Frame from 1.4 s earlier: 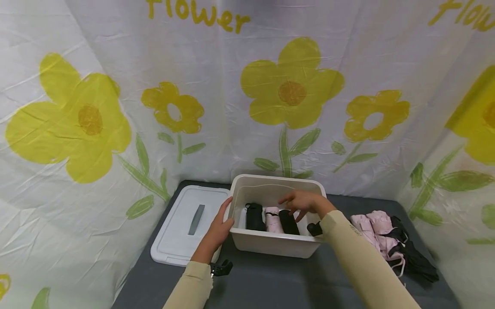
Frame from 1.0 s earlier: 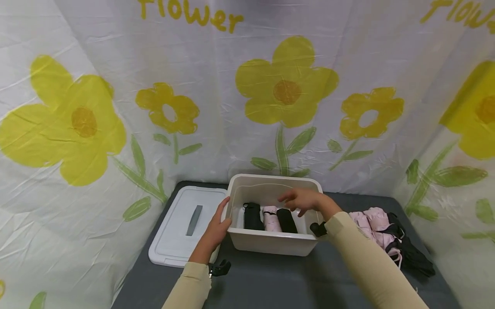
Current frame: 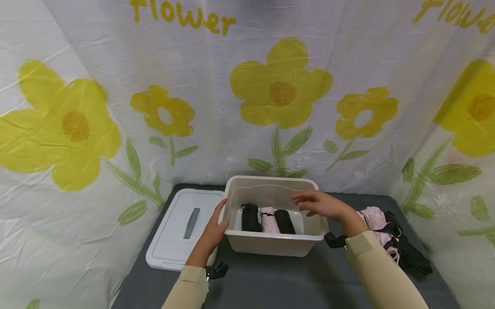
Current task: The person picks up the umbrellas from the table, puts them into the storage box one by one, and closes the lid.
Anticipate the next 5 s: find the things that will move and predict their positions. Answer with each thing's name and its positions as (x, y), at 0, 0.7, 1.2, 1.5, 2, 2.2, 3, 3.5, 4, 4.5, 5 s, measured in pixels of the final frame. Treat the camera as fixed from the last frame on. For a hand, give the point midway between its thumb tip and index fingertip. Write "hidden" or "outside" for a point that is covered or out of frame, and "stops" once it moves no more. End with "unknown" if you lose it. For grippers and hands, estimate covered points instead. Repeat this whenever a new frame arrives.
right hand: (290, 202) (313, 199) (325, 199) (330, 201) (337, 207) (338, 210) (344, 222) stops

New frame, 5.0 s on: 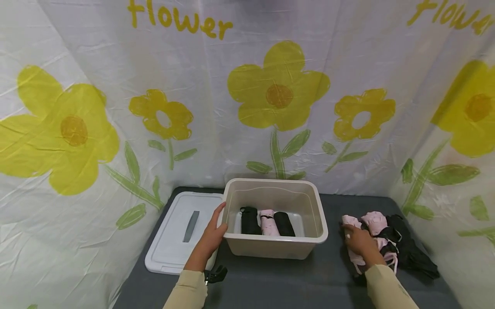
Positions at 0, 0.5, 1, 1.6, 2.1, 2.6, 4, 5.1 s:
pink folded umbrella: (353, 239) (349, 238) (347, 232) (344, 224) (339, 212) (331, 202) (297, 189) (285, 202)
right hand: (341, 231) (338, 230) (336, 225) (334, 214) (330, 202) (322, 193) (285, 186) (278, 204)

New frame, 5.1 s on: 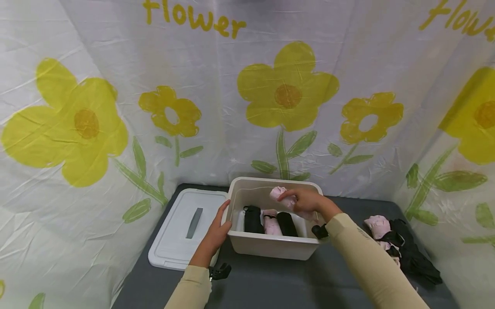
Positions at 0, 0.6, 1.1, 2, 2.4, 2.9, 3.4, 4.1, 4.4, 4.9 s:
pink folded umbrella: (290, 202) (294, 210) (301, 223) stops
right hand: (282, 204) (285, 210) (287, 201) (296, 202) (304, 201) (318, 198) (328, 202) (337, 210) (340, 216) (350, 224)

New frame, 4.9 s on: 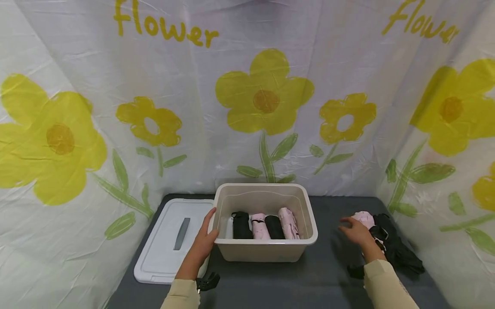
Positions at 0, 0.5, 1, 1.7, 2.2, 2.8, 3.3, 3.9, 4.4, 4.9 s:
pink folded umbrella with black trim: (369, 227) (366, 232) (366, 233) (366, 232) (365, 232) (362, 237) (352, 237) (342, 226) (337, 217) (327, 209)
right hand: (335, 222) (348, 220) (354, 224) (352, 231) (353, 230) (349, 235) (341, 234) (331, 222) (328, 212) (320, 204)

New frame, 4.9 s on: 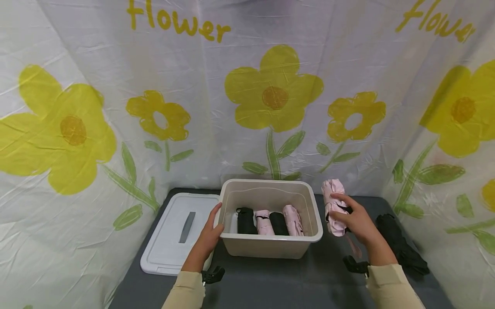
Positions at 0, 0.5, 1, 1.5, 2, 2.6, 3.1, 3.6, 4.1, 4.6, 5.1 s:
pink folded umbrella with black trim: (336, 207) (323, 200) (307, 196) (291, 198) (278, 205) (267, 205) (262, 209) (259, 212) (252, 220) (257, 219) (257, 219)
right hand: (325, 203) (312, 197) (297, 194) (280, 198) (267, 204) (257, 207) (253, 209) (249, 211) (250, 203) (255, 203) (265, 201)

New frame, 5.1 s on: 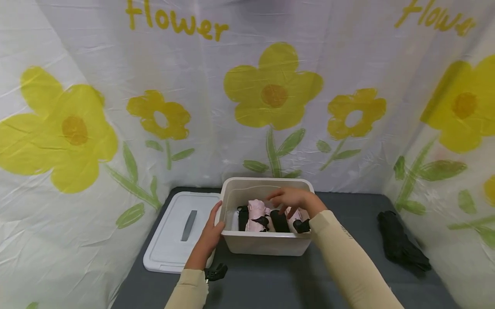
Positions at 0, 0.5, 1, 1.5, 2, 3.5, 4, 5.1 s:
right hand: (265, 199) (274, 199) (289, 202) (303, 207) (315, 212) (350, 221) (363, 224) (374, 228)

